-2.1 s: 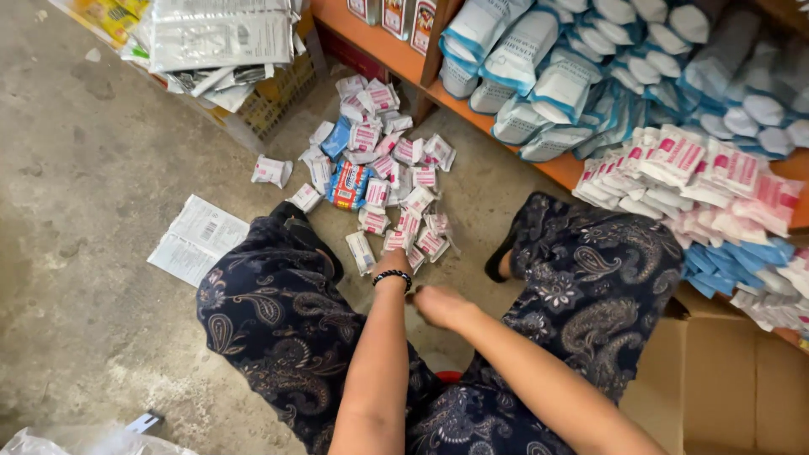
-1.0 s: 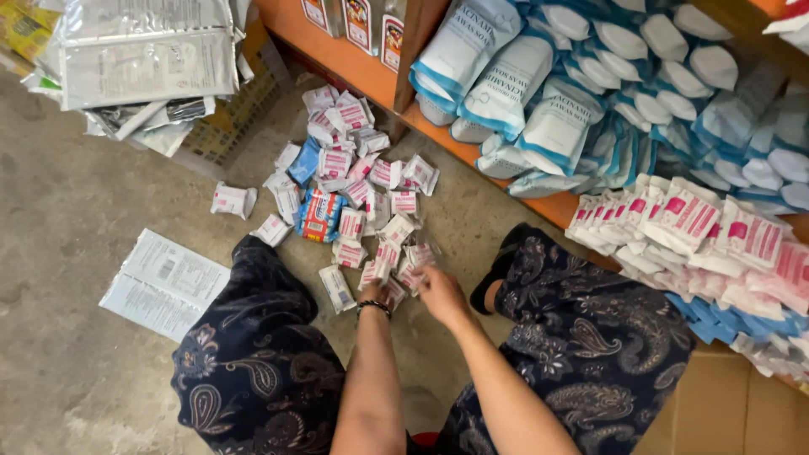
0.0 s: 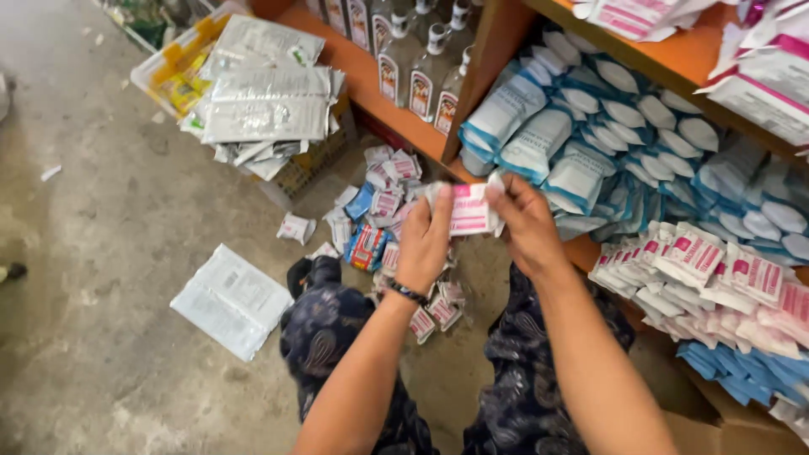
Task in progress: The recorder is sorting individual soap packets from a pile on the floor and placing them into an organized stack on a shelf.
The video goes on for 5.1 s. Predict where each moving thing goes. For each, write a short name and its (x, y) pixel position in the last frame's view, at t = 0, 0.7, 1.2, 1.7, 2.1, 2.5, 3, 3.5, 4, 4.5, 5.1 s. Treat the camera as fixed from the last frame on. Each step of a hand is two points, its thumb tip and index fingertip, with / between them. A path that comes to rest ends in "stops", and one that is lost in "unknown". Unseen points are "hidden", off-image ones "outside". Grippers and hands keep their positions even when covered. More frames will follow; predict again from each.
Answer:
white and pink Niacinamide soap packet: (465, 210) (452, 196) (462, 204) (447, 197) (454, 200) (445, 203) (449, 196) (451, 194) (444, 176) (450, 180) (450, 190)
left hand: (451, 193)/(452, 209) (419, 177)/(427, 195) (438, 183)/(442, 181) (421, 178)/(437, 181) (443, 188)/(441, 173) (411, 178)/(434, 213) (425, 183)/(418, 192) (428, 184)/(418, 189) (413, 180)/(405, 175) (417, 186)/(411, 171) (415, 181)/(423, 177)
right hand: (487, 190)/(483, 193) (488, 171)/(481, 172) (488, 172)/(470, 183) (444, 201)/(444, 179) (500, 174)/(456, 173) (466, 185)/(464, 184) (483, 172)/(478, 181) (487, 170)/(480, 177) (471, 183)/(477, 179) (479, 181)/(493, 151) (485, 175)/(490, 174)

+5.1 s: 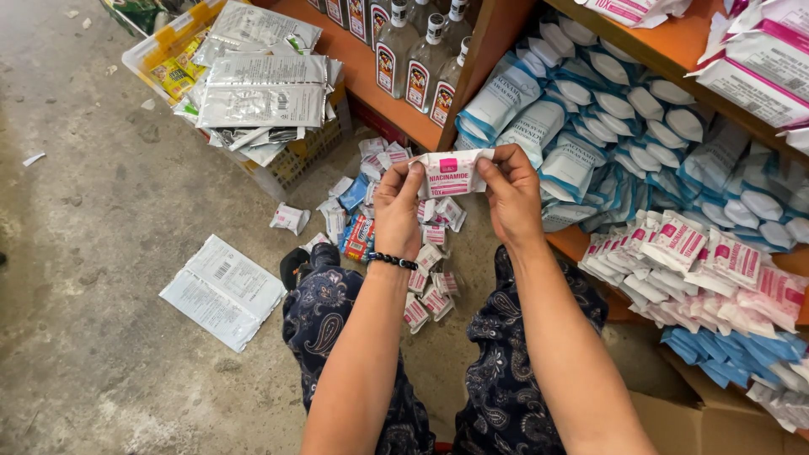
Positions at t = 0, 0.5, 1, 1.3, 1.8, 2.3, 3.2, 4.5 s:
white and pink Niacinamide soap packet: (450, 174) (451, 175) (450, 170) (451, 170) (464, 174) (446, 162) (455, 156) (456, 175)
left hand: (415, 167)/(422, 163) (437, 169)/(437, 161) (433, 169)/(434, 152) (431, 171)/(436, 154) (452, 180)/(442, 159) (430, 173)/(426, 164) (435, 178)/(431, 154) (428, 177)/(428, 171)
right hand: (484, 162)/(488, 160) (483, 162)/(485, 157) (467, 165)/(455, 157) (472, 164)/(453, 156) (501, 152)/(471, 155) (465, 170)/(467, 148) (478, 160)/(482, 138) (474, 168)/(476, 172)

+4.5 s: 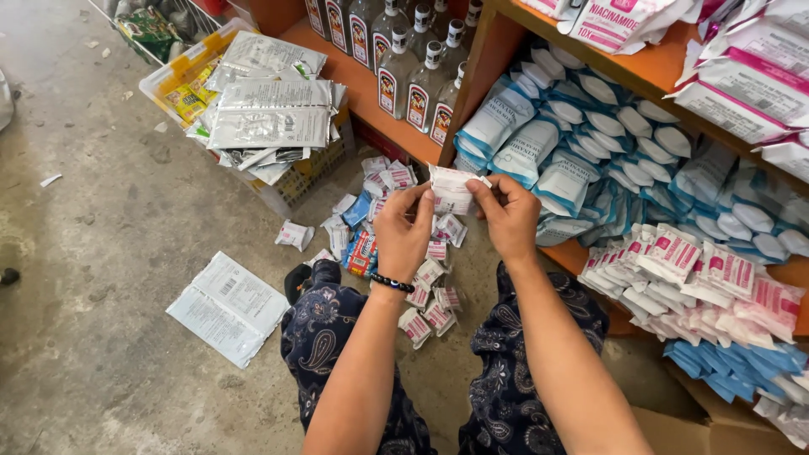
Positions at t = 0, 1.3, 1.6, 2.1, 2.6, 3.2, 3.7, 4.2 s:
white and pink Niacinamide soap packet: (455, 191) (482, 162) (545, 116) outside outside outside outside outside
left hand: (428, 192)/(428, 187) (466, 196)/(459, 168) (517, 150)/(513, 128) outside outside outside outside outside
right hand: (473, 184)/(475, 187) (505, 191)/(514, 183) (580, 159)/(597, 142) (703, 56)/outside outside outside outside outside

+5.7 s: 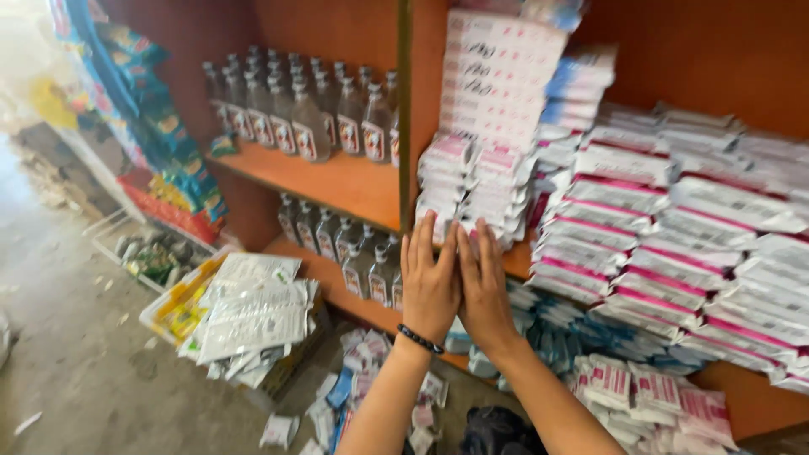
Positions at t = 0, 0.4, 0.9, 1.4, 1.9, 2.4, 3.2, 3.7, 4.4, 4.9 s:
left hand: (454, 261)/(454, 222) (412, 382)/(409, 369) outside outside outside (314, 446)/(303, 436) outside outside outside outside
right hand: (461, 272)/(465, 230) (422, 392)/(413, 365) outside outside outside (492, 409)/(492, 393) (538, 409)/(537, 398) (528, 405)/(526, 394) (553, 432)/(551, 422) (531, 409)/(530, 400)

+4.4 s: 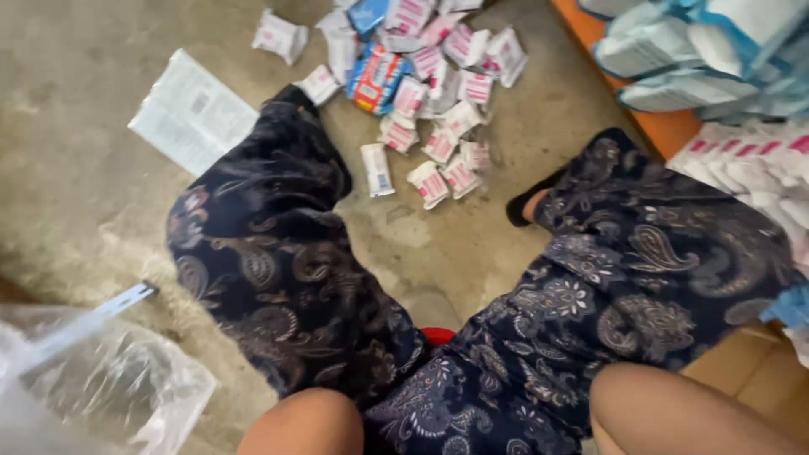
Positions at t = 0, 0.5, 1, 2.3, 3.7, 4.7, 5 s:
white and pink Niacinamide soap packet: (429, 185) (429, 185) (429, 185) (433, 199) (556, 39) (537, 71) (514, 84)
left hand: (228, 164)/(207, 141) (290, 119)/(256, 76) (321, 124)/(281, 64) (426, 207)/(424, 199) (540, 51)/outside (540, 76)/outside (525, 83)/outside
right hand: (749, 197)/(757, 183) (805, 164)/outside (744, 145)/(750, 131) (451, 215)/(449, 191) (651, 14)/outside (618, 50)/(637, 1) (701, 13)/(708, 14)

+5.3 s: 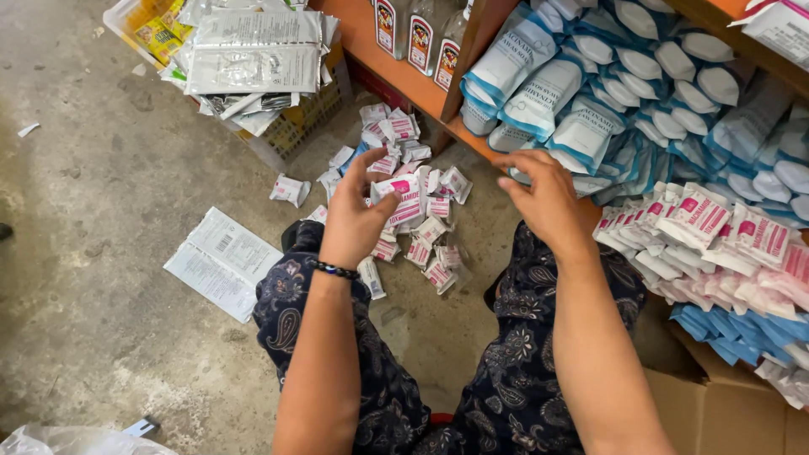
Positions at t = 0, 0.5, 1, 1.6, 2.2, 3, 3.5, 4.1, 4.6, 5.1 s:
white and pink Niacinamide soap packet: (399, 200) (407, 195) (427, 192) (465, 164) (470, 158) (475, 141) outside outside outside outside
left hand: (396, 199)/(380, 152) (401, 195)/(389, 150) (416, 192)/(405, 149) (408, 167)/(386, 133) (456, 183)/(435, 152) (456, 176)/(439, 148) (594, 59)/outside outside outside outside
right hand: (498, 179)/(503, 166) (503, 172)/(492, 155) (478, 182)/(478, 147) (476, 166)/(475, 149) (499, 148)/(508, 141) (494, 176)/(511, 156) (664, 65)/(702, 24) outside outside outside

